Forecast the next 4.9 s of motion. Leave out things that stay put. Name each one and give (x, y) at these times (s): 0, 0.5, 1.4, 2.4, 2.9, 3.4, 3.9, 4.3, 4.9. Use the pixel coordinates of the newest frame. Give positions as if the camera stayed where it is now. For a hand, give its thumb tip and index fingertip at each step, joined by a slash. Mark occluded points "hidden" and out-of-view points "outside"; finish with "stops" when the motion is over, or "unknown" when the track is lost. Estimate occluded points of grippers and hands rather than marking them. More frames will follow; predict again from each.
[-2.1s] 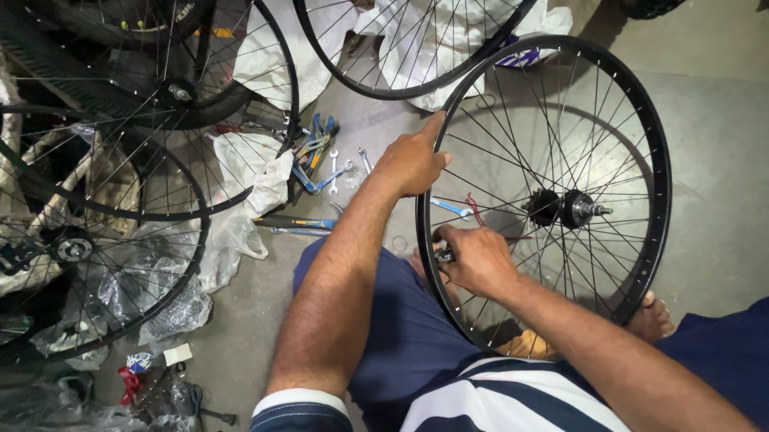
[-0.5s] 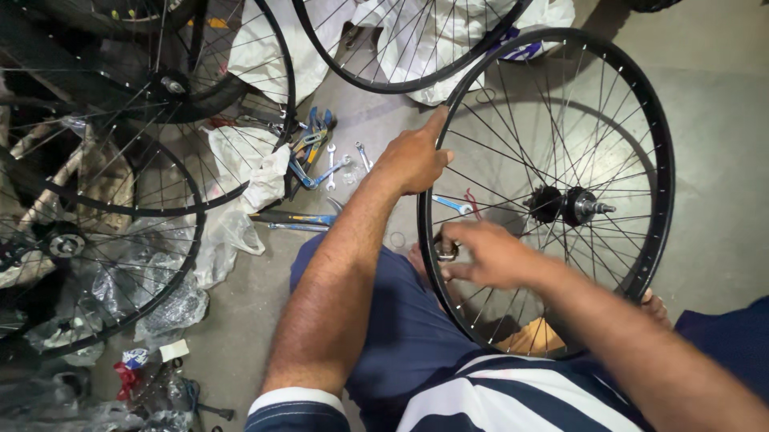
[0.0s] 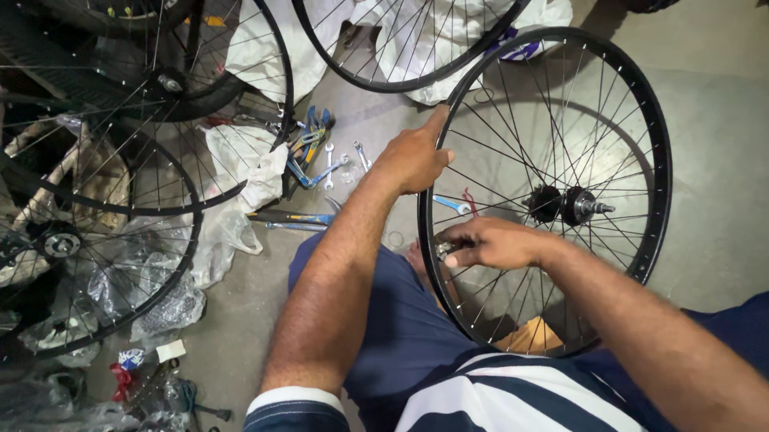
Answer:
round silver spoke wrench: (443, 250) (445, 247) (444, 249) (444, 251) (439, 242) (444, 248) (443, 280) (471, 286) (442, 259)
left hand: (448, 155)/(441, 103) (447, 156)/(441, 103) (448, 157)/(440, 103) (446, 159)/(438, 105) (443, 153)/(435, 99) (446, 157)/(438, 104) (452, 138)/(436, 78) (439, 165)/(433, 100) (438, 169)/(430, 104)
right hand: (449, 264)/(437, 243) (447, 268)/(449, 245) (444, 261)/(432, 247) (450, 268)/(437, 240) (440, 260)/(443, 249) (448, 259)/(436, 246) (451, 291)/(443, 276) (468, 297)/(463, 290) (451, 259)/(440, 252)

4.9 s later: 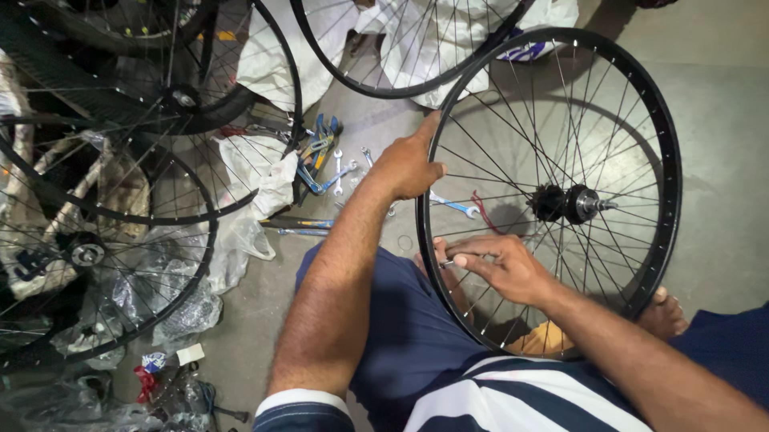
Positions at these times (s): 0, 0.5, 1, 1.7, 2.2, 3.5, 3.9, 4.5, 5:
round silver spoke wrench: (448, 262) (451, 265) (448, 263) (449, 261) (455, 288) (449, 259) stops
left hand: (443, 173)/(434, 110) (443, 175)/(435, 112) (442, 173)/(433, 112) (442, 172)/(435, 109) (446, 156)/(433, 110) (448, 173)/(441, 119) (448, 173)/(441, 120) (449, 173)/(443, 117) (453, 169)/(447, 111)
right hand: (457, 262)/(447, 255) (454, 276)/(457, 252) (457, 279)/(454, 267) (451, 274)/(442, 251) (458, 299)/(455, 284) (455, 272)/(449, 256) (453, 267)/(451, 255) (455, 266)/(469, 245) (449, 257)/(454, 248)

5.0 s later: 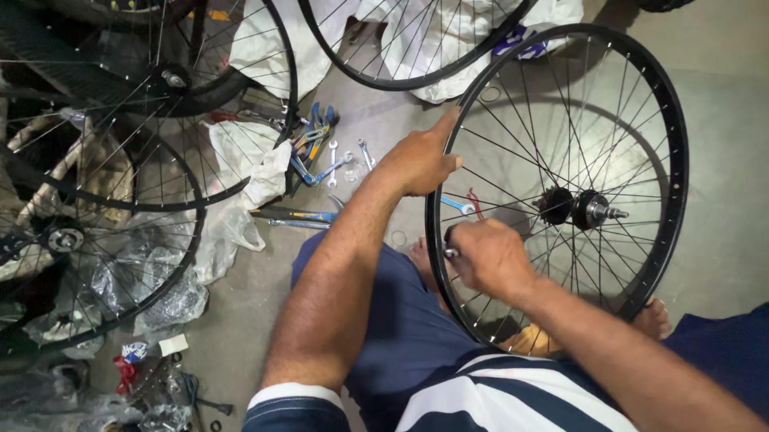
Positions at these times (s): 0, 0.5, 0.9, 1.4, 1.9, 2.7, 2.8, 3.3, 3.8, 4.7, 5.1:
round silver spoke wrench: (451, 251) (451, 251) (451, 251) (453, 268) (469, 296) (444, 259) (446, 262) (448, 254) stops
left hand: (455, 164)/(451, 105) (453, 166)/(446, 109) (451, 167)/(446, 109) (459, 157)/(443, 94) (454, 140)/(447, 103) stops
right hand: (449, 255)/(454, 246) (453, 262)/(452, 236) (449, 265)/(444, 238) (452, 283)/(447, 258) (467, 309)/(466, 298) (456, 258)/(445, 253) (457, 266)/(447, 256) (452, 272)/(440, 253) (448, 264)/(457, 241) (449, 266)/(455, 245) (453, 270)/(438, 256)

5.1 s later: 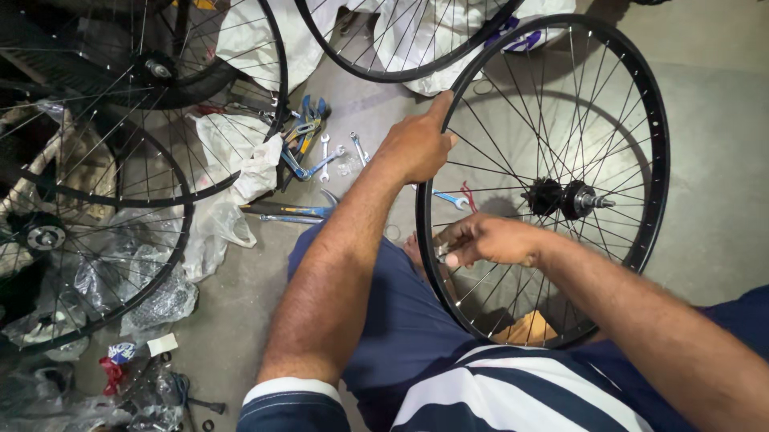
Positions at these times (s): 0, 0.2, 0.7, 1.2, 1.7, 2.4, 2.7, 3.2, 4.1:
right hand: (448, 267)/(433, 253) (448, 274)/(444, 250) (447, 261)/(445, 247) (449, 262)/(444, 243) (439, 265)/(443, 256) (446, 278)/(439, 253) (450, 260)/(450, 249) (447, 272)/(437, 264) (452, 280)/(453, 256)

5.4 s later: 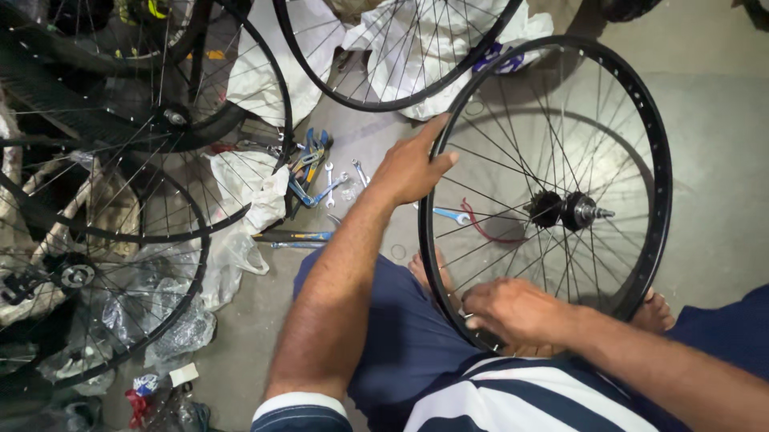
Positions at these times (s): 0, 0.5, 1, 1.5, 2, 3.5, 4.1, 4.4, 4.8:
round silver spoke wrench: (466, 313) (460, 258) (453, 262) (453, 262) (453, 262) (457, 261) (455, 262) stops
right hand: (474, 328)/(475, 311) (465, 275)/(462, 262) (451, 275)/(454, 252) (447, 271)/(449, 261) (456, 278)/(456, 261) (457, 271)/(457, 254) (461, 278)/(464, 256) (454, 282)/(446, 263) (457, 275)/(453, 259)

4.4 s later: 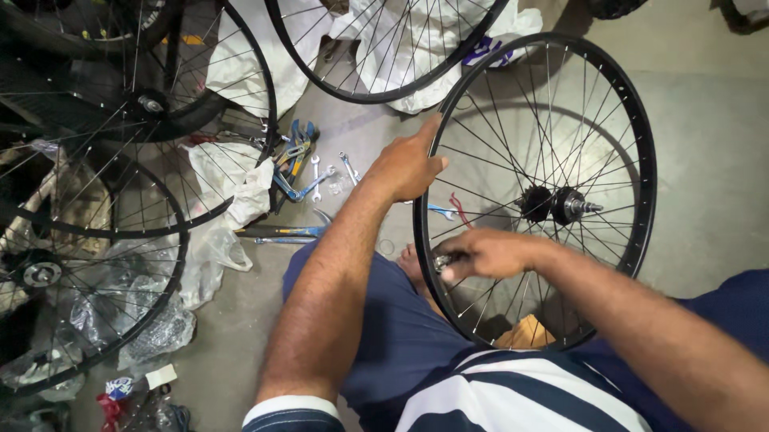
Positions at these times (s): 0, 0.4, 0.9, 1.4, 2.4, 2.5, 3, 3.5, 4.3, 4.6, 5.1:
left hand: (444, 163)/(435, 112) (444, 157)/(435, 108) (444, 135)/(437, 93) (445, 137)/(438, 96) (441, 140)/(432, 98) (444, 139)/(435, 94) (442, 140)/(433, 95) (444, 144)/(435, 98) (443, 149)/(433, 102) stops
right hand: (445, 281)/(436, 262) (447, 274)/(444, 258) (443, 276)/(445, 253) (442, 260)/(438, 248) (450, 271)/(446, 253) (449, 265)/(439, 246) (443, 273)/(439, 249) (448, 270)/(429, 247) (449, 290)/(434, 255) (448, 283)/(434, 257) (445, 278)/(445, 257)

